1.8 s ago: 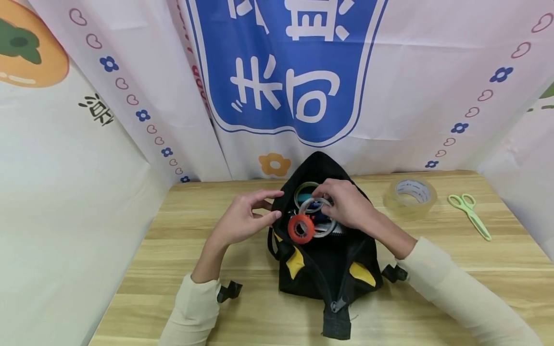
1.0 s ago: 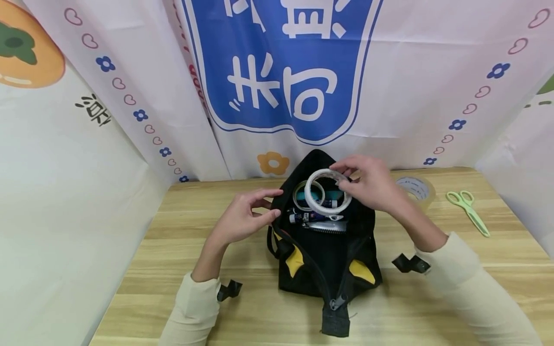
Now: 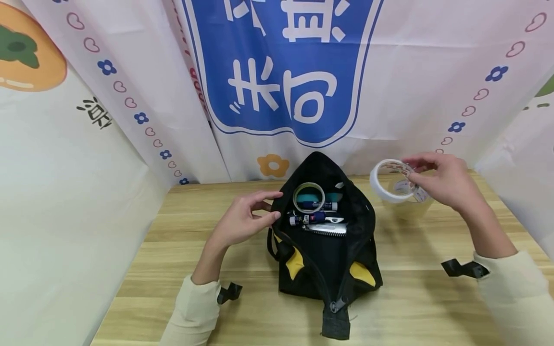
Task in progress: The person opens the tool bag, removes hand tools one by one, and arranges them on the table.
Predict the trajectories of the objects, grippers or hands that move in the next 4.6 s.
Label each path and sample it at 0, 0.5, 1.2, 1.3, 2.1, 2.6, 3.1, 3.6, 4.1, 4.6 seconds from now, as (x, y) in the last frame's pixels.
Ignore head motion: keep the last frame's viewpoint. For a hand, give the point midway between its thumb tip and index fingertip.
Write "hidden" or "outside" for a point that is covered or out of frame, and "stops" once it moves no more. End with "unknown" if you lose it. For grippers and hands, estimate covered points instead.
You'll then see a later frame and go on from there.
white tape roll with red-printed core: (395, 181) (421, 179) (443, 173) (446, 172) (446, 179) (432, 185) (430, 189) stops
right hand: (397, 170) (425, 170) (450, 165) (453, 164) (453, 175) (438, 182) (436, 185) (417, 169) (389, 159) (355, 156)

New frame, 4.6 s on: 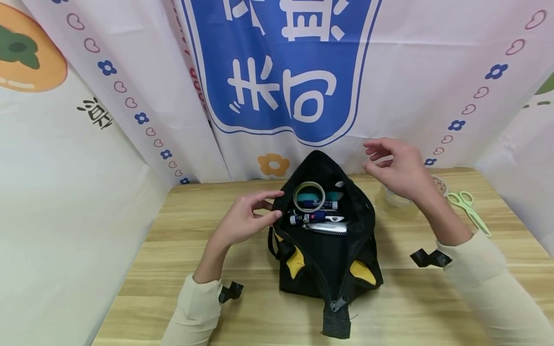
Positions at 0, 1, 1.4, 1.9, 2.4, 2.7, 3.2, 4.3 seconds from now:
right hand: (355, 155) (310, 180) (302, 185) (306, 187) (304, 189) (303, 191) (303, 193) (307, 194)

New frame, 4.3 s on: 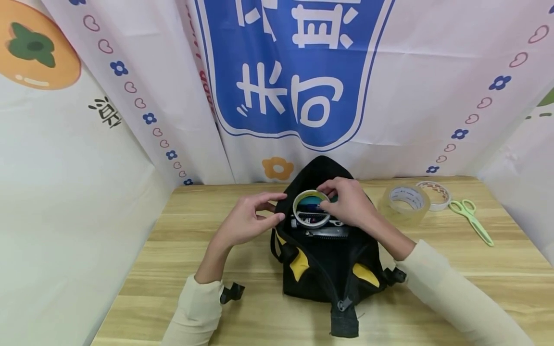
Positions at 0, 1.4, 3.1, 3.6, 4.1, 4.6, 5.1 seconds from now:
white tape roll with yellow core: (312, 209) (398, 206) (451, 219) (445, 222) stops
right hand: (312, 197) (396, 192) (455, 208) (446, 205) (423, 193) (390, 184) (357, 182)

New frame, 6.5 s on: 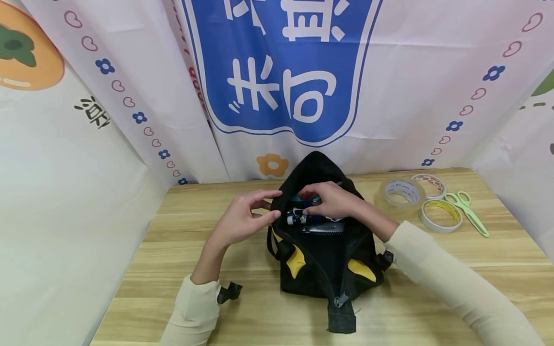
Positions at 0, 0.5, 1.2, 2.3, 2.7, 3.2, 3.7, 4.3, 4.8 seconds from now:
blue glue stick with white base: (304, 219) (304, 219) (304, 219) (314, 203) (332, 193) (364, 195) (391, 204) (404, 218) (398, 228)
right hand: (293, 204) (292, 211) (297, 216) (310, 204) (329, 196) (358, 193) (383, 201) (394, 214) (387, 224)

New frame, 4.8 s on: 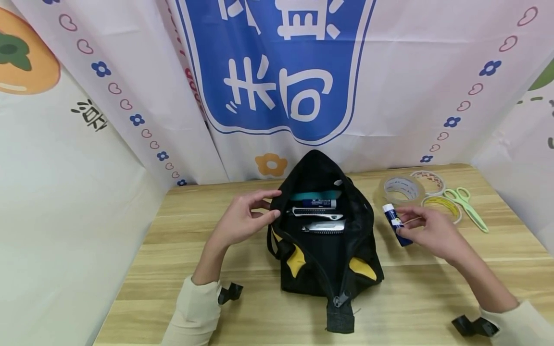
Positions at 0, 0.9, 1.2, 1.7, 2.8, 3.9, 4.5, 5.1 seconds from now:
blue glue stick with white base: (397, 225) (392, 238) (393, 238) (387, 227) stops
right hand: (387, 222) (382, 232) (383, 229) (376, 203) (329, 183) (297, 192) (298, 197) (302, 202)

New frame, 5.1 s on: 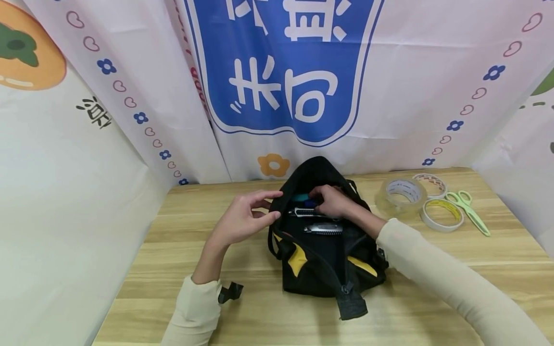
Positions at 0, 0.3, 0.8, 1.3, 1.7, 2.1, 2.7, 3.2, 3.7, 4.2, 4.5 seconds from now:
blue glue stick with white base: (318, 204) (317, 205) (317, 204) (316, 203) (314, 202) (310, 205) (310, 204) (312, 202) (337, 195) (379, 198) (402, 203)
right hand: (304, 202) (305, 204) (307, 203) (306, 200) (301, 202) (299, 207) (297, 204) (301, 200) (322, 194) (362, 194) (388, 198)

